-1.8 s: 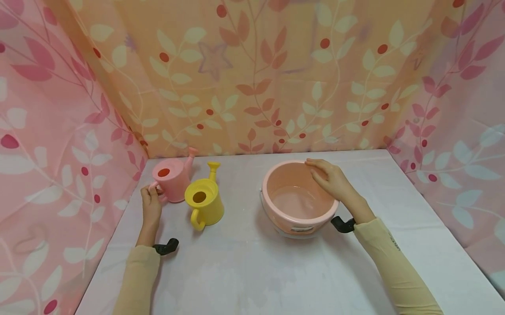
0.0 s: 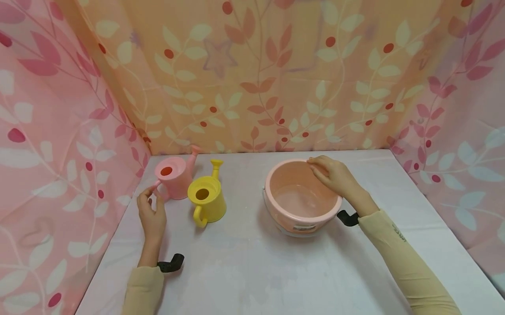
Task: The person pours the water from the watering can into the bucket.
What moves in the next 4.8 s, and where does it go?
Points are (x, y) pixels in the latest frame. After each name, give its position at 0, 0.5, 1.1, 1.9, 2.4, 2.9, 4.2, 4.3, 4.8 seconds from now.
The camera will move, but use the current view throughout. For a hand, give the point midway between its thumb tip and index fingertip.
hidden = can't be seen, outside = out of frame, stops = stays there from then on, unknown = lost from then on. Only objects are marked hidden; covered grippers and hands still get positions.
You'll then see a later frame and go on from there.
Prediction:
left hand: (154, 191) (174, 199) (188, 204) (198, 209) (196, 209) (192, 208) (184, 205) (184, 205) (180, 200)

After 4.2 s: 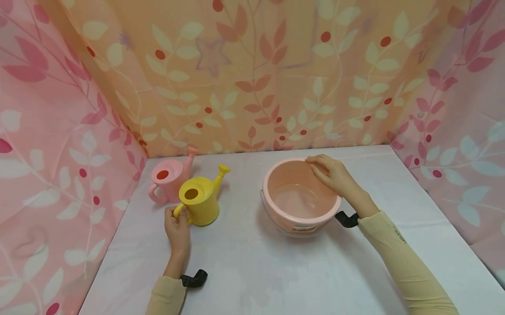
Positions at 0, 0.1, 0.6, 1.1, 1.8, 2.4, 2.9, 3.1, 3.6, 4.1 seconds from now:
yellow watering can: (200, 201) (200, 201) (197, 196) (202, 196) (221, 198) (231, 197) (235, 194) stops
left hand: (181, 208) (180, 209) (176, 204) (178, 203) (195, 201) (205, 196) (209, 191) (210, 189) (212, 186) (212, 184)

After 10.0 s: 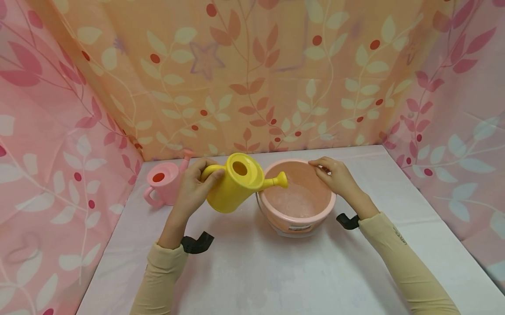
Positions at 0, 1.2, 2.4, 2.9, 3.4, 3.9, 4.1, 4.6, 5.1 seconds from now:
yellow watering can: (236, 183) (239, 181) (241, 180) (243, 179) stops
left hand: (220, 172) (226, 168) (228, 168) (230, 167) (233, 166) stops

